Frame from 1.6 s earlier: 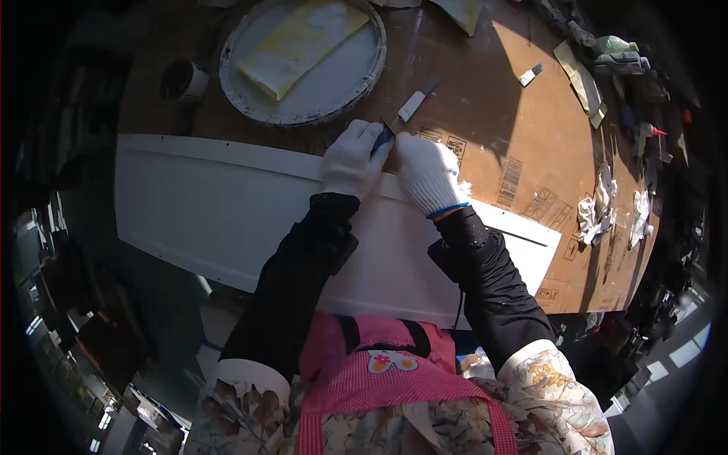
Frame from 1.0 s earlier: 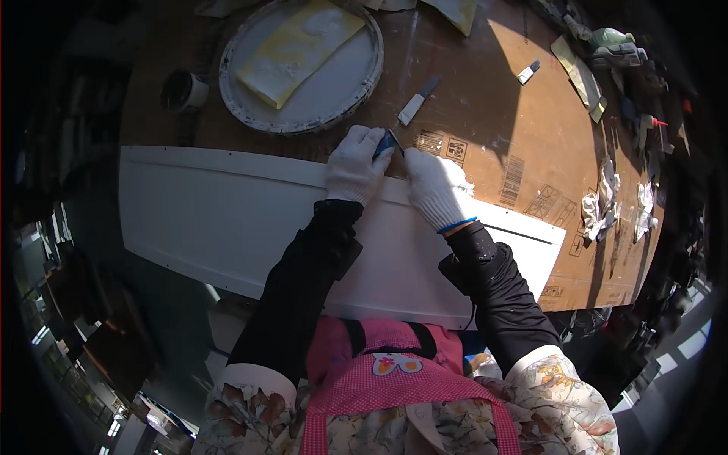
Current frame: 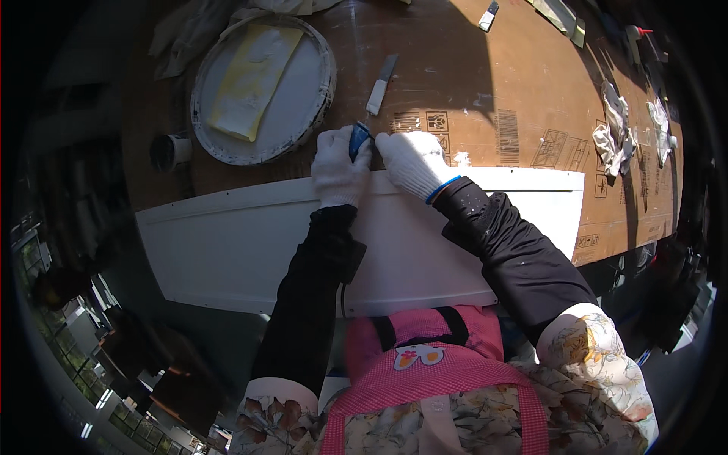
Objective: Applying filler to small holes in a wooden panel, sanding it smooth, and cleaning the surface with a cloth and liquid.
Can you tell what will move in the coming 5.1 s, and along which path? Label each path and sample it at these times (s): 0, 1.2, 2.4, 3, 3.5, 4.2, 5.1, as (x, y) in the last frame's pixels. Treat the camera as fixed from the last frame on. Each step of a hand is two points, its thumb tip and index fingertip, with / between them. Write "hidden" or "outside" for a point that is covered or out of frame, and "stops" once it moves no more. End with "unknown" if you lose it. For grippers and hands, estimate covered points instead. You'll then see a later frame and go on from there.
blue block scraper: (358, 139) (351, 137) (321, 131) (255, 193) (390, 186) (358, 318) (283, 221)
black-handled blade: (365, 130) (351, 126) (412, 96) stops
left hand: (366, 145)/(351, 128) (361, 139)/(344, 133) (328, 128)/(327, 120) (273, 191)/(262, 182) (401, 200)/(381, 182) (364, 334)/(335, 300) (279, 245)/(271, 218)
right hand: (390, 161)/(389, 150) (371, 157)/(373, 148) (444, 174)/(445, 165) unknown

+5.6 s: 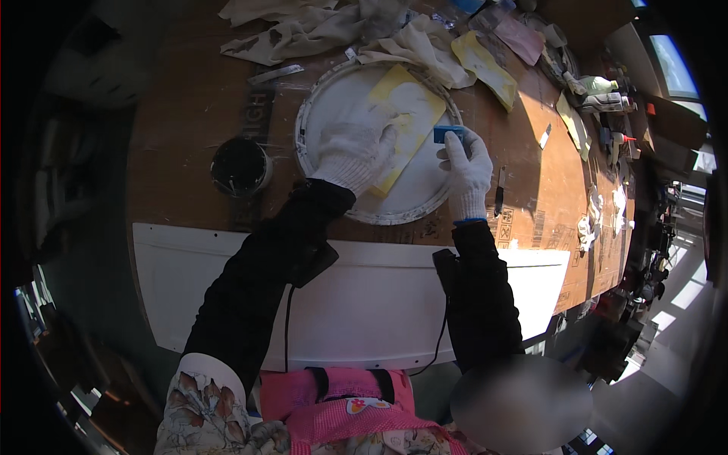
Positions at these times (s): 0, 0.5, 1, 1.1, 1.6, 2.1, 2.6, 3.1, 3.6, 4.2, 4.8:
blue block scraper: (448, 134) (446, 146) (442, 145) (442, 145) (440, 143) (346, 158) hidden hidden hidden hidden hidden
black-handled blade: (499, 192) (499, 192) (499, 192) (499, 192) (499, 192) (499, 192) (504, 175) (509, 176) (414, 173) stops
yellow sheet with white filler: (398, 123) (391, 136) (386, 137) (385, 137) (386, 135) (405, 135) (397, 135) (377, 174) stops
left hand: (390, 130)/(390, 114) (398, 111)/(403, 81) (394, 112)/(397, 82) (393, 111)/(398, 81) (399, 99)/(397, 80) (377, 156)/(368, 144) (372, 199)/(377, 188) (318, 211)/(328, 196) (326, 215)/(334, 190) stops
right hand: (446, 138)/(455, 131) (442, 149)/(457, 141) (436, 148)/(454, 141) (436, 148)/(453, 141) (436, 147)/(453, 138) (464, 186)/(477, 170) (498, 188)/(504, 190) (510, 185)/(514, 182) (425, 185)/(422, 177) stops

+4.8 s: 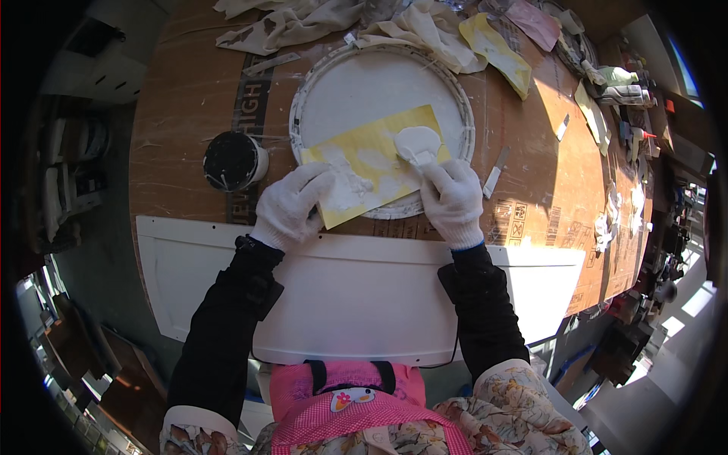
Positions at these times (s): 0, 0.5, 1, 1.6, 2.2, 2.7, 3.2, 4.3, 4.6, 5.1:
black-handled blade: (416, 164) (416, 163) (419, 160) (423, 153) (428, 158) (441, 155) (421, 159) (445, 157) stops
right hand: (429, 178)/(427, 171) (429, 176)/(427, 170) (432, 171)/(431, 164) (432, 166)/(434, 156) (438, 172)/(439, 165) (450, 169)/(450, 161) (423, 166)/(425, 155) (457, 174)/(457, 164) (455, 170)/(455, 158) (457, 175)/(459, 165)

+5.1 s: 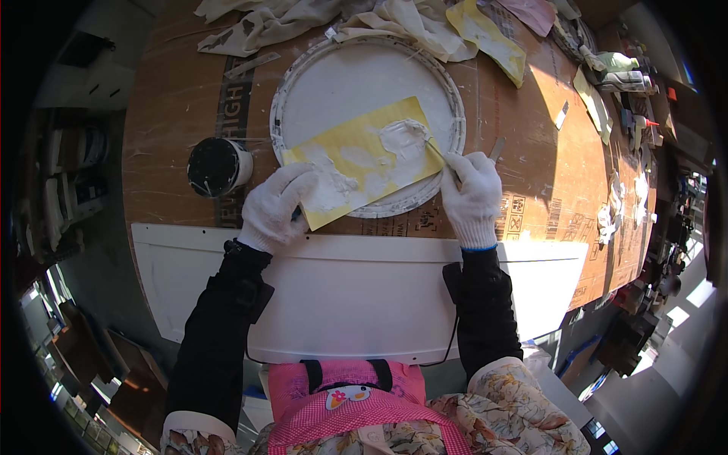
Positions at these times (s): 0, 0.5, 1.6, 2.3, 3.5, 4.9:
blue block scraper: (296, 214) (297, 213) (297, 212) (257, 229) (427, 227) (419, 156)
black-handled blade: (438, 152) (437, 148) (496, 167) (474, 139) stops
left hand: (309, 205)/(312, 178) (310, 205)/(313, 179) (307, 203)/(314, 178) (279, 216)/(274, 190) (309, 218)/(304, 173) (326, 216)/(320, 178)
right hand: (449, 169)/(449, 158) (446, 161)/(444, 148) (490, 164)/(492, 155) (484, 167)/(488, 158) (445, 223)/(422, 217) (414, 159)/(432, 141)

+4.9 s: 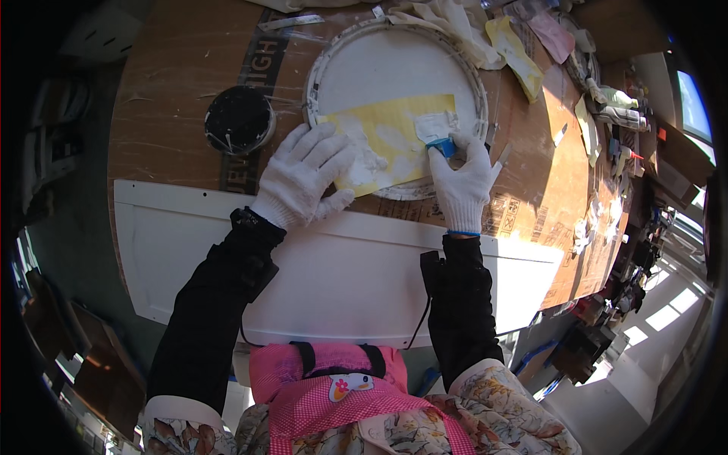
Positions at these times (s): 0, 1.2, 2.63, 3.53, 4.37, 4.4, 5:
blue block scraper: (441, 148) (450, 141) (436, 244) (161, 201) (156, 210) stops
left hand: (344, 191)/(347, 152) (344, 189)/(350, 151) (339, 262)/(339, 234) (143, 202)/(130, 173) (135, 210)/(124, 181) stops
right hand: (437, 150)/(455, 137) (444, 145)/(463, 133) (451, 237)/(421, 224) (162, 211)/(166, 189) (158, 216)/(154, 198) stops

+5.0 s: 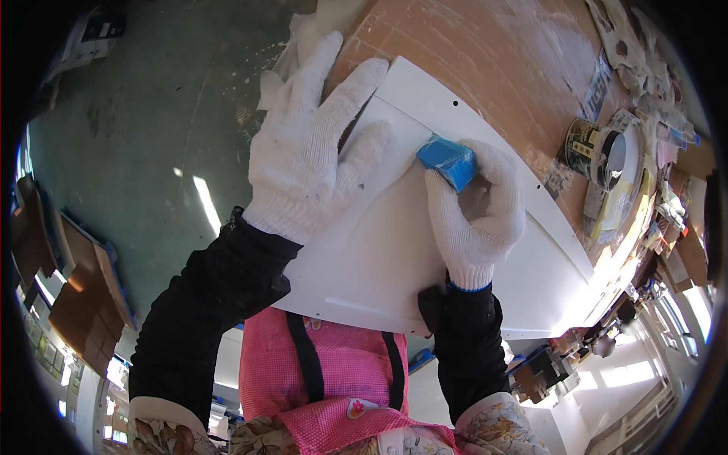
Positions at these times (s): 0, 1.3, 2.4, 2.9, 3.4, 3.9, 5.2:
blue block scraper: (447, 162) (436, 180) (388, 227) (401, 213) (415, 192) (408, 194) (380, 235)
left hand: (380, 131)/(377, 68) (388, 125)/(379, 64) (370, 120)/(364, 62) (371, 118)/(360, 62) unknown
right hand: (432, 171)/(462, 149) (414, 191)/(447, 171) (381, 227)/(412, 206) (379, 223)/(413, 198) (388, 211)/(421, 189) (384, 207)/(420, 189) (361, 248)/(386, 224)

